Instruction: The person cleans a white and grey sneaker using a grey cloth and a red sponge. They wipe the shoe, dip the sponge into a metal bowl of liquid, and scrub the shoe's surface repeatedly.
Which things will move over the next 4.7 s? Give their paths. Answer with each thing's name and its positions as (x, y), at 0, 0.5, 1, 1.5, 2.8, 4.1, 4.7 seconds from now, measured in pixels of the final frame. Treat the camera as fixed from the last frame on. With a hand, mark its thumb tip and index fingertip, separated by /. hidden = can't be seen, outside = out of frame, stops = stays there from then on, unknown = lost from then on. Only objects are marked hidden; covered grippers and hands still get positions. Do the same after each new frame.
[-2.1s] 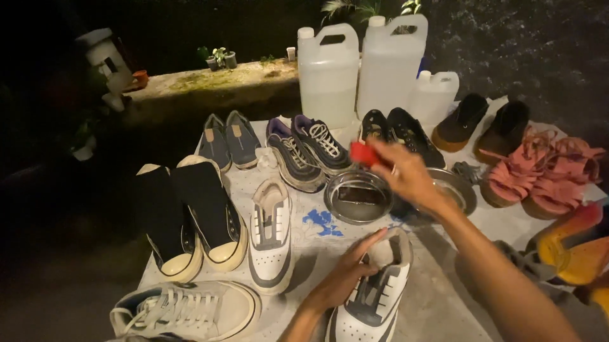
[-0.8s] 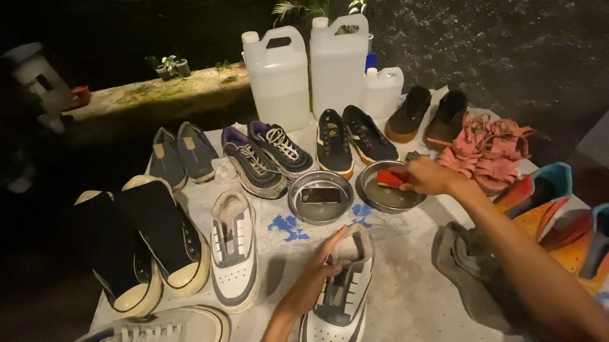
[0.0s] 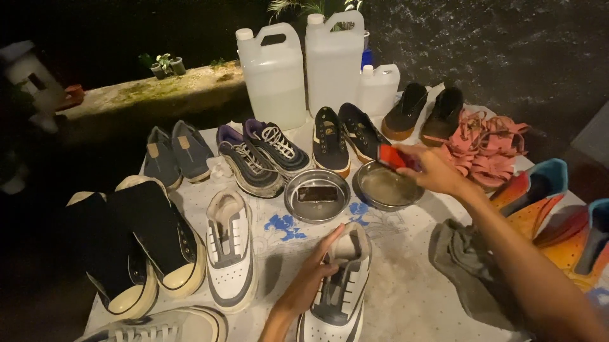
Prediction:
red scrubbing brush: (392, 157) (398, 157) (398, 163) (395, 164) (396, 165) (391, 166) (407, 163)
white and grey sneaker: (337, 288) (337, 285) (339, 283) (339, 285) (341, 288) (338, 297) (350, 294)
left hand: (337, 263)/(344, 225) (335, 265)/(344, 225) (340, 264)/(344, 226) (337, 265)/(343, 226) (336, 255)/(335, 223) (326, 267)/(320, 236) (326, 318)/(340, 280)
right hand: (399, 171)/(389, 148) (398, 172)/(401, 142) (400, 177)/(402, 148) (398, 178)/(399, 150) (398, 179)/(399, 148) (398, 183)/(390, 160) (405, 167)/(412, 137)

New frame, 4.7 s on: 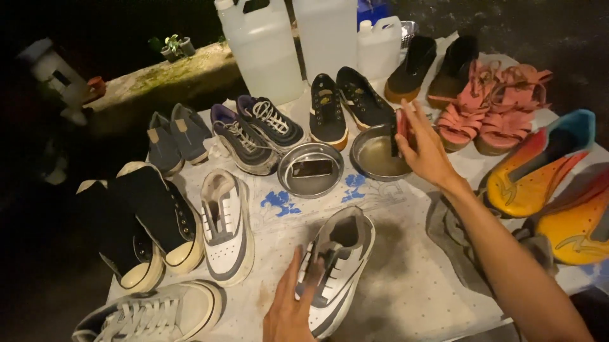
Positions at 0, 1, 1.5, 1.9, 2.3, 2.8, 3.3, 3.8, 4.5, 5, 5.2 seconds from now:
red scrubbing brush: (400, 131) (393, 141) (405, 126) (392, 121) (397, 129) (405, 139) (386, 164) (400, 159) (390, 164) (395, 193) (391, 226)
white and grey sneaker: (333, 271) (330, 266) (318, 266) (320, 265) (318, 265) (319, 265) (313, 272) (322, 281) (334, 272) (323, 276) (322, 277)
left hand: (311, 293)/(321, 258) (335, 321)/(296, 251) (306, 309)/(301, 252) (305, 311)/(292, 246) (300, 305)/(291, 239) (300, 304)/(296, 242) (297, 322)/(306, 241) (301, 341)/(326, 264) (307, 326)/(319, 246) (303, 325)/(318, 241) (307, 328)/(317, 240)
right hand: (398, 135)/(404, 101) (382, 161)/(393, 117) (388, 139)/(402, 107) (375, 139)/(411, 85) (382, 137)/(393, 112) (392, 141)/(398, 127) (372, 176)/(383, 148) (385, 167)/(396, 145) (379, 170)/(385, 148) (390, 203)/(399, 174) (376, 242)/(392, 204)

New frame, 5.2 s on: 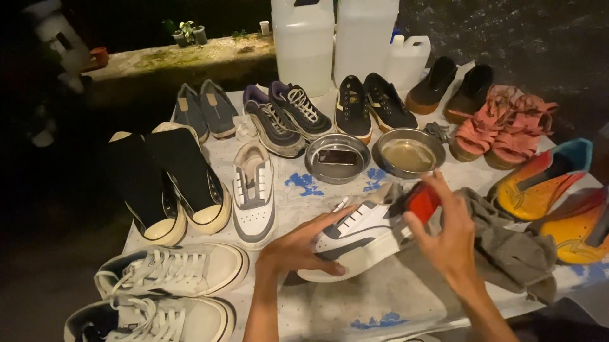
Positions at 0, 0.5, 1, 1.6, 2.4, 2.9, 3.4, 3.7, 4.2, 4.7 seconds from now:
red scrubbing brush: (422, 201) (388, 219) (379, 216) (396, 208) (403, 200) (388, 199) (375, 205) (383, 201) (385, 207) (376, 215)
white and grey sneaker: (360, 236) (354, 234) (348, 235) (352, 236) (352, 233) (353, 238) (351, 240) stops
left hand: (345, 277)/(354, 205) (346, 263)/(352, 202) (342, 268)/(349, 203) (345, 265)/(350, 202) (347, 270)/(349, 202) (347, 276)/(350, 205) (345, 273)/(348, 213) (345, 273)/(350, 212) (344, 286)/(352, 218) (345, 282)/(354, 216)
right hand: (407, 215)/(426, 182) (366, 240)/(390, 197) (362, 239)/(370, 200) (376, 225)/(392, 197) (382, 220)/(398, 191) (369, 222)/(375, 194) (365, 230)/(360, 192) (361, 225)/(369, 193) (365, 233)/(371, 201) (353, 240)/(359, 202)

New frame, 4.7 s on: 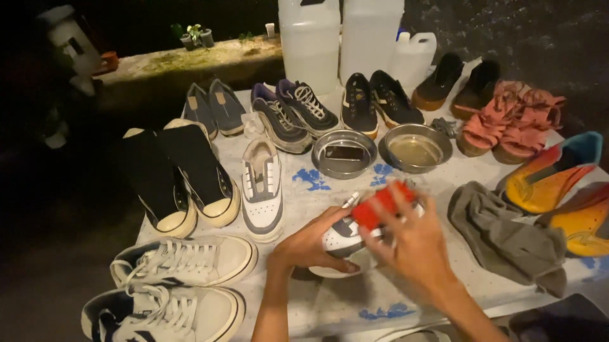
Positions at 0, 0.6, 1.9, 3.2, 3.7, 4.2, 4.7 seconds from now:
red scrubbing brush: (383, 205) (402, 203) (424, 202) (431, 199) (426, 196) (430, 196) (432, 190)
white and grey sneaker: (358, 235) (360, 233) (370, 223) (369, 224) stops
left hand: (353, 272)/(361, 208) (351, 270)/(362, 207) (355, 256)/(359, 198) stops
right hand: (361, 230)/(366, 193) (380, 227)/(396, 192) (406, 217)/(426, 192) (415, 215)/(435, 187) (405, 214)/(427, 181) (408, 213)/(432, 182) (412, 215)/(431, 180)

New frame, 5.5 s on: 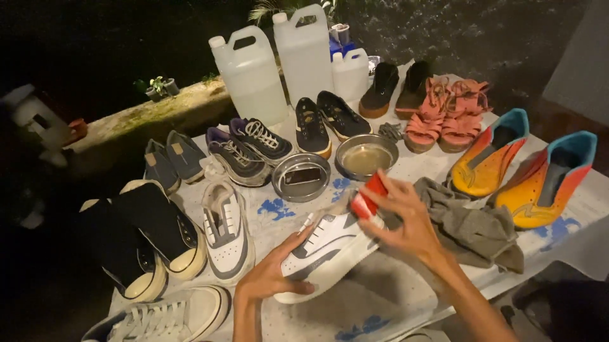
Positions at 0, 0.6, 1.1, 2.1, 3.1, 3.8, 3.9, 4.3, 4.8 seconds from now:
red scrubbing brush: (369, 197) (383, 202) (378, 195) (362, 205) (343, 231) (343, 238) (337, 246) (351, 231) (360, 229)
white and grey sneaker: (326, 250) (328, 248) (329, 248) (326, 249) (323, 265) (329, 247) stops
left hand: (314, 289)/(312, 227) (315, 289)/(314, 225) (314, 288)/(313, 226) (314, 285)/(312, 226) (323, 304)/(320, 242) (335, 296)/(327, 238) (323, 298)/(326, 238) (334, 295)/(330, 240) (337, 294)/(328, 240)
right hand: (361, 224)/(363, 187) (374, 228)/(372, 198) (370, 224)/(369, 192) (352, 230)/(352, 196) (324, 257)/(333, 224) (329, 265)/(331, 229) (328, 274)/(327, 242) (332, 255)/(346, 220) (343, 248)/(356, 222)

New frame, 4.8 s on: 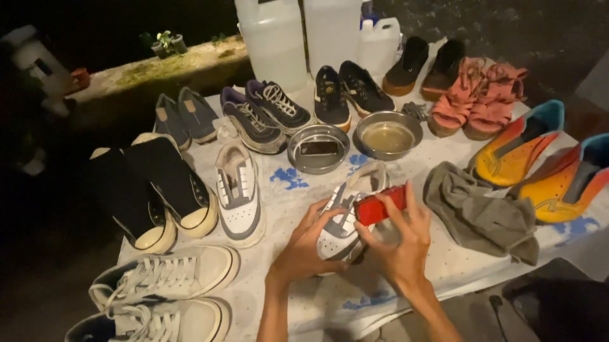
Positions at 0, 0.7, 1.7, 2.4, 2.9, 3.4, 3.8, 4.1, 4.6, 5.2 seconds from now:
red scrubbing brush: (381, 205) (366, 214) (371, 204) (395, 200) (399, 198) (399, 199) (376, 209) (371, 207) (361, 211) (363, 204)
right hand: (360, 223)/(378, 198) (350, 239)/(362, 206) (353, 228)/(364, 192) (373, 215)/(392, 191) (379, 215)/(398, 187) (384, 214)/(402, 185) (362, 234)/(373, 199) (358, 233)/(364, 197) (350, 241)/(345, 208) (352, 234)/(346, 199)

